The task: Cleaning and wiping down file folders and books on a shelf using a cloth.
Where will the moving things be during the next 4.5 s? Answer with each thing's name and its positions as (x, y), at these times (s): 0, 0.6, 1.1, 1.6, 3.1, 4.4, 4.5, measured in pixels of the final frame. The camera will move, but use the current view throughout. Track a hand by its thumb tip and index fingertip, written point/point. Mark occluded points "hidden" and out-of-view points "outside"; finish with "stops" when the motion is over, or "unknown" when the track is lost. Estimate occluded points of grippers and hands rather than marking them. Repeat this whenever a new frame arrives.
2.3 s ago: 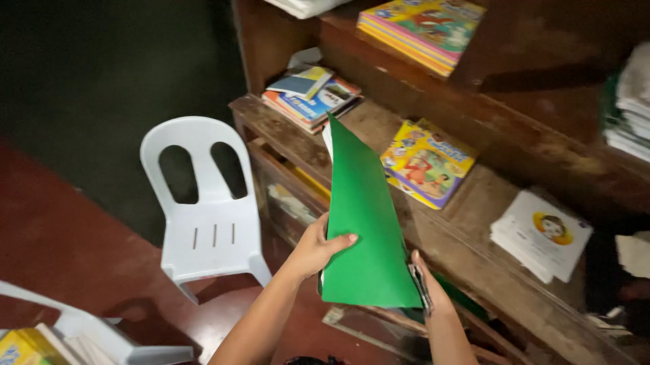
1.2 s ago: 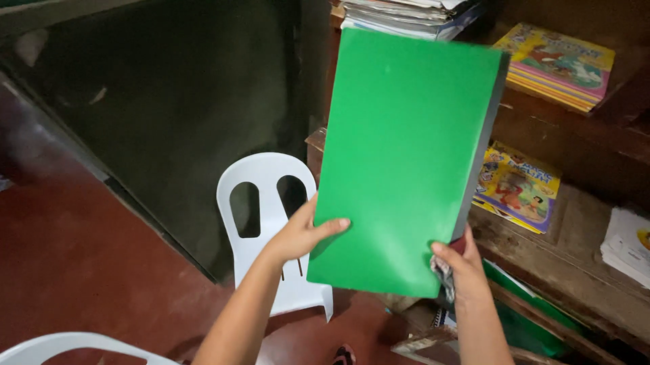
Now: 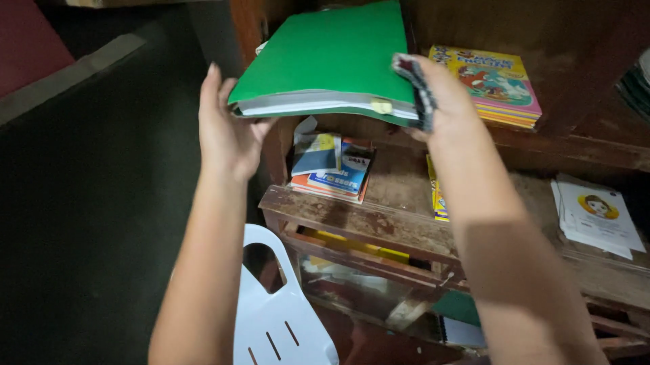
thick plain green folder: (327, 63) (336, 60) (347, 47) (341, 38) (336, 27) stops
maroon and grey plaid cloth: (416, 89) (410, 107) (402, 113) (381, 98) (372, 90) (538, 289) (566, 293)
left hand: (209, 76)/(238, 76) (318, 99)/(336, 59) (343, 82)/(360, 41) (355, 73)/(350, 35) (349, 57)/(349, 15) (535, 287)/(537, 275) (569, 290)/(567, 276)
right hand: (405, 57)/(400, 66) (412, 63)/(399, 81) (396, 79)/(392, 51) (382, 66)/(375, 40) (367, 61)/(368, 29) (547, 291)/(579, 272) (573, 300)/(604, 284)

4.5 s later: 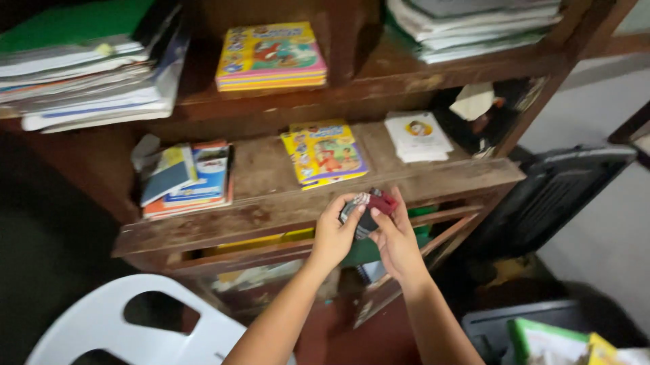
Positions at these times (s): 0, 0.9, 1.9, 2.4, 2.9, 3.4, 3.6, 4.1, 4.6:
maroon and grey plaid cloth: (368, 211) (475, 140) (435, 34) (493, 37) (495, 100) (491, 106) (440, 144) (372, 199) (331, 255)
thin green folder with printed cover: (472, 4) (472, 4) outside outside (492, 18) (519, 23) (451, 70) (384, 154) (314, 197)
left hand: (364, 209)/(361, 198) (463, 121)/(459, 112) (420, 52)/(414, 40) (434, 29)/(430, 35) (455, 18)/(446, 20) (475, 44)/(474, 17) (447, 81)/(438, 57) (372, 205)/(368, 174) (375, 250)/(341, 212)
right hand: (373, 214)/(393, 191) (481, 134)/(485, 123) (438, 38)/(438, 15) (506, 5)/(512, 10) (494, 82)/(496, 68) (523, 68)/(496, 79) (456, 114)/(444, 122) (382, 199)/(368, 170) (326, 218)/(310, 205)

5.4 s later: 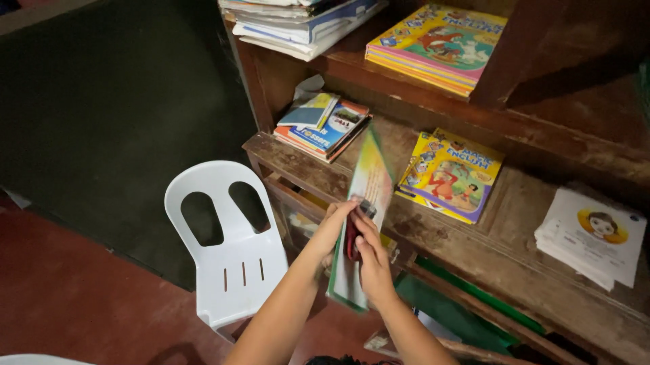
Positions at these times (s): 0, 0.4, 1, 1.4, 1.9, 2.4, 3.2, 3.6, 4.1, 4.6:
maroon and grey plaid cloth: (356, 229) (374, 222) (393, 183) (365, 258) (380, 261) (376, 197) (440, 258) (465, 282) (560, 248) (474, 243)
thin green folder with printed cover: (363, 218) (378, 224) (383, 240) (360, 217) (358, 223) (365, 238) (381, 225) (438, 227) (465, 233) (471, 229)
left hand: (352, 198)/(348, 209) (382, 210)/(366, 194) (384, 246)/(381, 214) (357, 219)/(350, 197) (358, 224)/(356, 207) (372, 242)/(369, 215) (396, 268)/(397, 216) (382, 230)/(347, 209) (416, 243)/(398, 235) (420, 246)/(412, 226)
right hand: (358, 238)/(353, 217) (378, 213)/(376, 192) (401, 163)/(395, 156) (364, 244)/(368, 226) (362, 234)/(357, 235) (386, 159)/(384, 156) (397, 222)/(392, 227) (472, 233)/(461, 237) (546, 252)/(586, 227) (454, 264)/(444, 245)

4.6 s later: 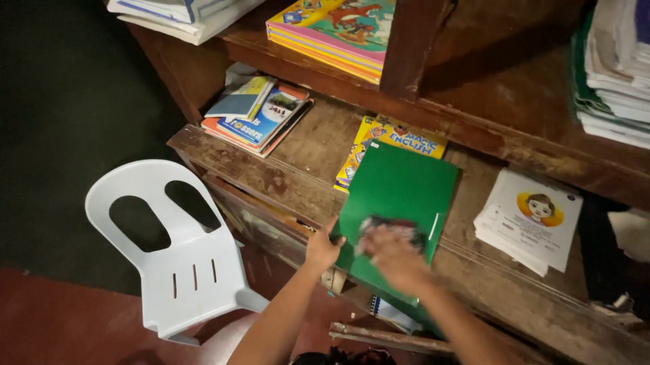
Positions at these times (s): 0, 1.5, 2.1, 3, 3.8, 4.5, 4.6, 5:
maroon and grey plaid cloth: (392, 233) (370, 224) (384, 247) (410, 204) (361, 205) (408, 271) (399, 280) (339, 283)
thin green folder with printed cover: (396, 215) (398, 211) (395, 216) (393, 214) (392, 210) (372, 224) (361, 227) (287, 234)
left hand: (345, 238)/(338, 217) (337, 236)/(338, 214) (336, 237)/(335, 218) (337, 232)/(336, 213) (336, 233)/(335, 214) (315, 233)/(326, 210) (306, 232)/(319, 207) (217, 246)/(239, 211)
right hand: (372, 257)/(362, 237) (346, 245)/(343, 225) (356, 268)/(360, 241) (388, 223)/(387, 201) (338, 226)/(337, 202) (411, 262)/(418, 258) (401, 261)/(397, 265) (333, 270)/(334, 246)

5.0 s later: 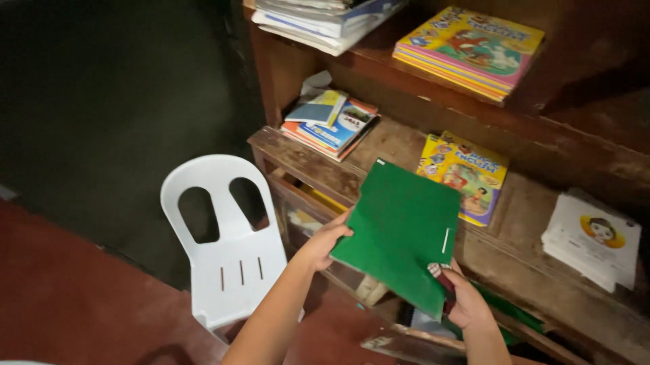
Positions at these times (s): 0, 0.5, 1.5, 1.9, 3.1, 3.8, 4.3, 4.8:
maroon and grey plaid cloth: (443, 284) (347, 269) (340, 54) (323, 18) (272, 11) (294, 4) (296, 14) (343, 179)
thin green folder with printed cover: (401, 233) (340, 195) (324, 40) (307, 13) outside outside outside outside
left hand: (348, 235)/(358, 208) (222, 239)/(240, 198) (119, 27)/(174, 16) outside/(198, 8) outside outside (297, 6)/outside (320, 156)/(327, 133)
right hand: (440, 271)/(434, 250) (343, 259)/(349, 222) (331, 34)/(330, 17) outside outside outside outside (358, 171)/(360, 162)

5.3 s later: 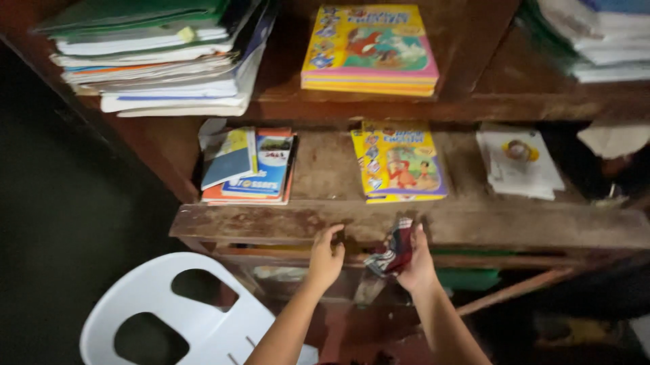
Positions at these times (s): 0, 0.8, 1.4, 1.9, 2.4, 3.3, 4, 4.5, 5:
maroon and grey plaid cloth: (393, 250) (487, 211) (570, 161) outside (600, 40) (576, 39) outside outside (613, 67)
thick light-blue book with purple border: (617, 10) (617, 10) (617, 10) (617, 10) (617, 10) (643, 6) outside outside (638, 28)
left hand: (339, 242)/(341, 222) (468, 195)/(474, 172) (541, 140)/(569, 126) (609, 57)/(638, 15) (581, 71)/(586, 27) (577, 69)/(581, 21) (578, 66)/(584, 14) (584, 70)/(591, 62) (578, 71)/(590, 69)
right hand: (421, 225)/(400, 232) (490, 194)/(496, 186) (559, 165)/(567, 138) outside (599, 40)/(613, 10) (578, 41)/(572, 24) outside outside (633, 62)/outside

